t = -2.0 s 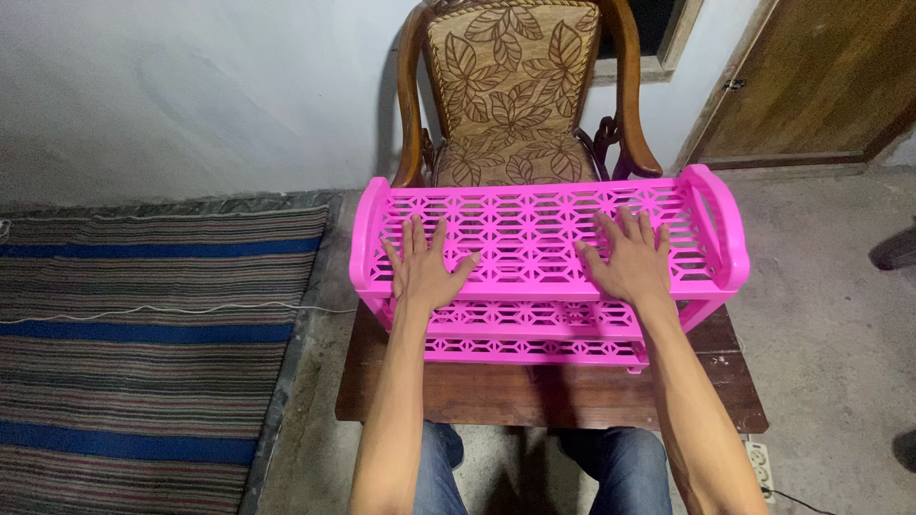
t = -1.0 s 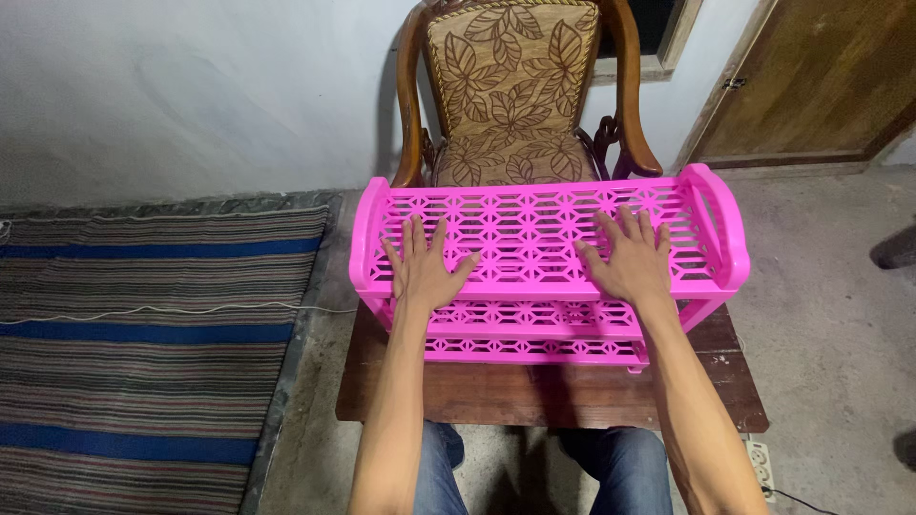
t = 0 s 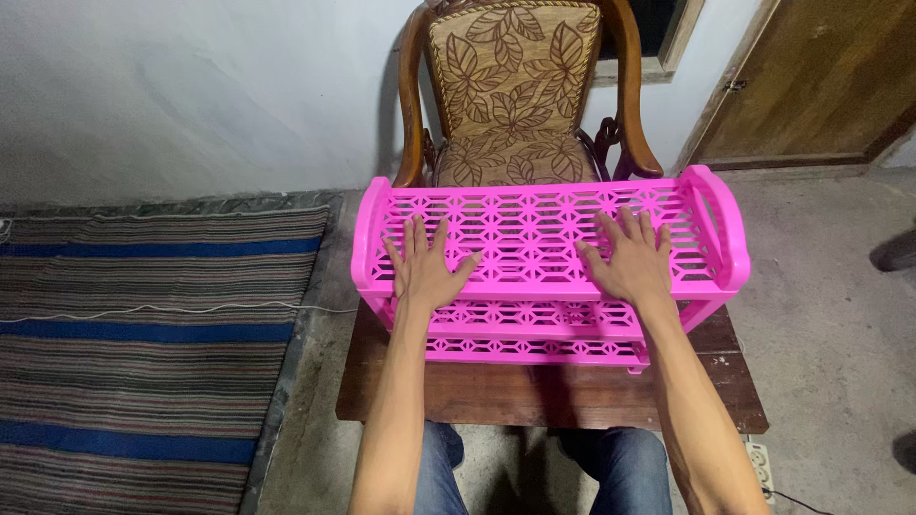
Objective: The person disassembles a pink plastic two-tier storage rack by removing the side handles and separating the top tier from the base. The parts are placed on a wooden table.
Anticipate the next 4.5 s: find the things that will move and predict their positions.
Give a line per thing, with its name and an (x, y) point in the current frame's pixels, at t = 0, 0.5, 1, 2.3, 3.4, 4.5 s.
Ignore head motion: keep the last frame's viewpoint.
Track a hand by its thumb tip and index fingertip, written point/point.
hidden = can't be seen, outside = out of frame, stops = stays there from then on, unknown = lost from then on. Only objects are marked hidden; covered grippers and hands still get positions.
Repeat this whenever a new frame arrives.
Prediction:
left hand: (479, 257)/(440, 218) (480, 257)/(440, 216) (468, 249)/(446, 224) (523, 255)/(516, 240) (663, 202)/(660, 168) (688, 216)/(668, 167)
right hand: (579, 248)/(601, 211) (579, 248)/(601, 211) (583, 239)/(602, 211) (622, 267)/(620, 249) (679, 173)/(708, 146) (691, 182)/(708, 183)

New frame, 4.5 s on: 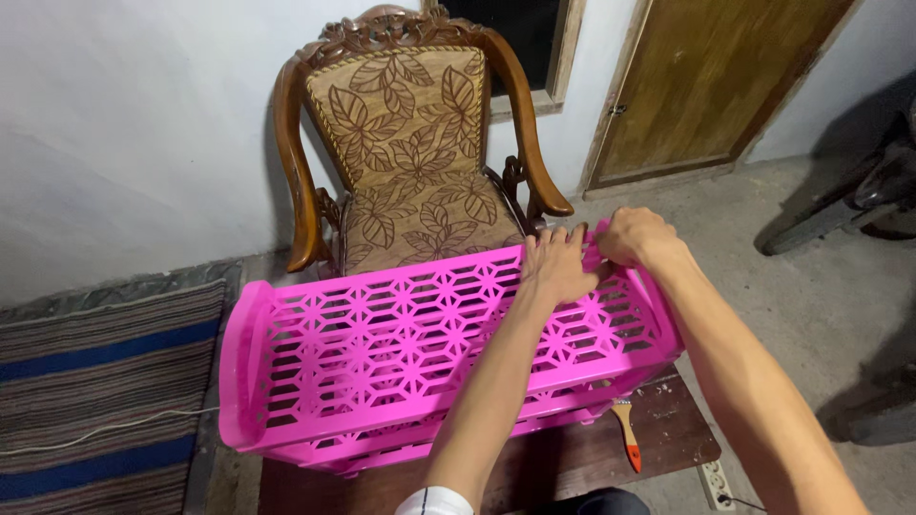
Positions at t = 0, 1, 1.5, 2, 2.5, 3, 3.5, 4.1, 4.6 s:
left hand: (607, 277)/(578, 225) (606, 277)/(580, 231) (611, 271)/(582, 226) (645, 328)/(627, 280) (645, 322)/(638, 275) (655, 330)/(634, 264) (656, 321)/(601, 252) (652, 326)/(600, 251) (662, 326)/(596, 256)
right hand: (603, 238)/(619, 235) (609, 246)/(618, 244) (650, 272)/(643, 274) (652, 265)/(651, 288) (645, 271)/(646, 301) (634, 271)/(648, 297) (602, 222)/(630, 224) (602, 236)/(620, 234) (610, 237)/(634, 246)

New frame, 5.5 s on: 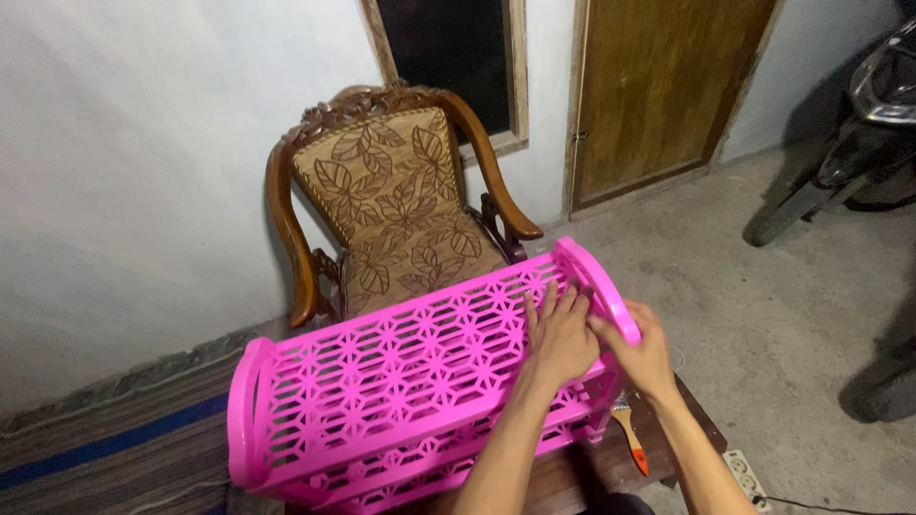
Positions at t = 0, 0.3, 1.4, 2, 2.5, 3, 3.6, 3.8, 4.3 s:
pink curved rack handle: (603, 286) (597, 275) (593, 278) (518, 362) stops
left hand: (590, 324)/(582, 292) (610, 335)/(587, 285) (501, 352)/(486, 313) (282, 452)/(235, 438) (288, 451)/(284, 450) (293, 444)/(292, 457) (275, 441)/(273, 438) (263, 443)/(269, 428) (256, 371)/(268, 363)
right hand: (592, 324)/(601, 307) (588, 293)/(605, 293) (588, 273)/(618, 252) (259, 440)/(260, 410) (213, 500)/(230, 451) (227, 479)/(242, 438) (216, 454)/(227, 417) (263, 378)/(273, 345) (257, 343)/(291, 353)

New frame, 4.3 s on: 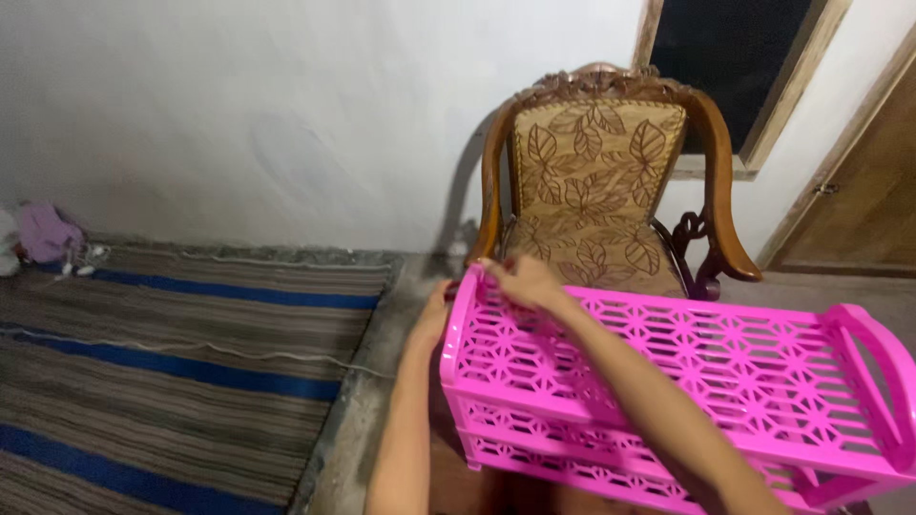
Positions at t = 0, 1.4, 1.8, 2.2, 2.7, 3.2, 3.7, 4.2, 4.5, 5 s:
pink plastic storage rack: (658, 393) (658, 393) (658, 393) (658, 393) (631, 396) (606, 383) (598, 382) (585, 380) (577, 378) (587, 368)
pink curved rack handle: (459, 318) (496, 309) (510, 274) (690, 282) (832, 327) (797, 307) (815, 315) outside outside (852, 354)
left hand: (454, 286)/(460, 284) (487, 271)/(473, 258) (465, 253)/(451, 242) (480, 292)/(457, 284) (472, 298)/(459, 310) (455, 302)/(434, 304) (626, 365)/(607, 322) (741, 390)/(722, 342) (772, 454)/(741, 363) (589, 417)/(606, 348)
right hand: (485, 263)/(500, 285) (475, 255)/(474, 270) (499, 276)/(512, 281) (687, 279)/(688, 293) (840, 328)/(836, 349) (795, 304)/(795, 310) (820, 313)/(816, 327) outside outside (861, 371)/(831, 378)

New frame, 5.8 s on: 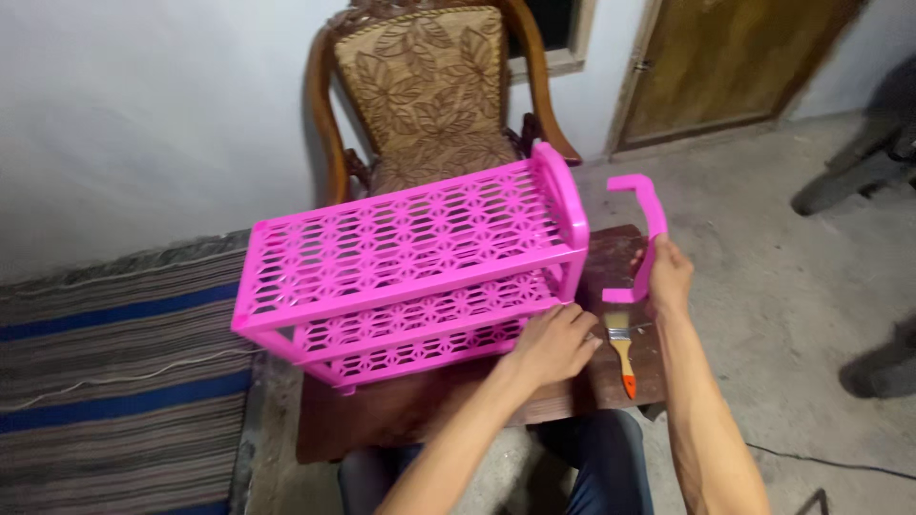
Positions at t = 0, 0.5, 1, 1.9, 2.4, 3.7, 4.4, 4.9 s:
pink curved rack handle: (657, 229) (661, 298) (650, 307) (621, 325) stops
pink curved rack handle: (564, 189) (564, 189) (564, 189) (564, 189) (564, 189) (558, 179) (563, 168) (562, 164)
paintbrush with orange-tipped handle: (623, 352) (623, 352) (623, 352) (657, 336) (678, 318) (677, 350) stops
left hand: (594, 342)/(588, 323) (633, 355)/(628, 318) (627, 351)/(625, 332) (615, 352)/(610, 347) (627, 352)/(623, 332) (530, 185)/(517, 162) (545, 163)/(541, 150) (538, 165)/(541, 143)
right hand: (662, 235)/(645, 243) (659, 303)/(656, 308) (647, 313)/(643, 318) (647, 349)/(665, 354) (650, 326)/(668, 318) (559, 154)/(581, 154) (540, 148)/(565, 153) (548, 151)/(563, 152)

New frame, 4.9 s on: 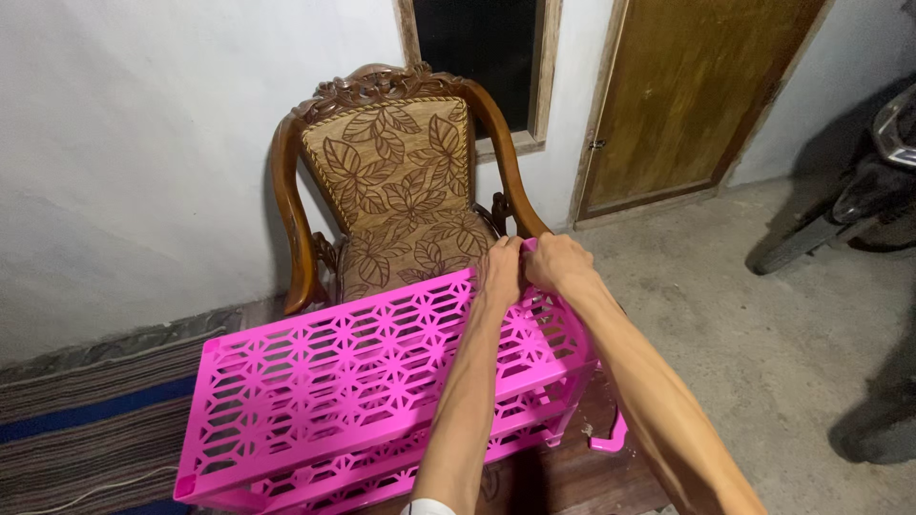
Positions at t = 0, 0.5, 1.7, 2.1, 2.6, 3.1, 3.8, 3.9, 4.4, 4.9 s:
pink curved rack handle: (558, 293) (556, 279) (567, 256) (560, 264) (564, 257) (636, 281) (671, 372) (657, 378) (627, 392) (616, 403)
left hand: (519, 269)/(520, 247) (524, 259)/(518, 247) (531, 242)/(524, 231) (529, 242)/(524, 226) (526, 239)/(521, 222) (593, 262)/(583, 243) (685, 375)/(674, 340) (682, 402)/(674, 368) (630, 448)/(614, 415) (617, 470)/(604, 433)
right hand: (530, 258)/(544, 256) (539, 275)/(555, 277) (563, 257)/(574, 232) (560, 274)/(570, 247) (573, 270)/(585, 244) (670, 331)/(673, 328) (677, 401)/(693, 404) (660, 405)/(674, 405) (628, 410)/(642, 415) (617, 416)/(630, 419)

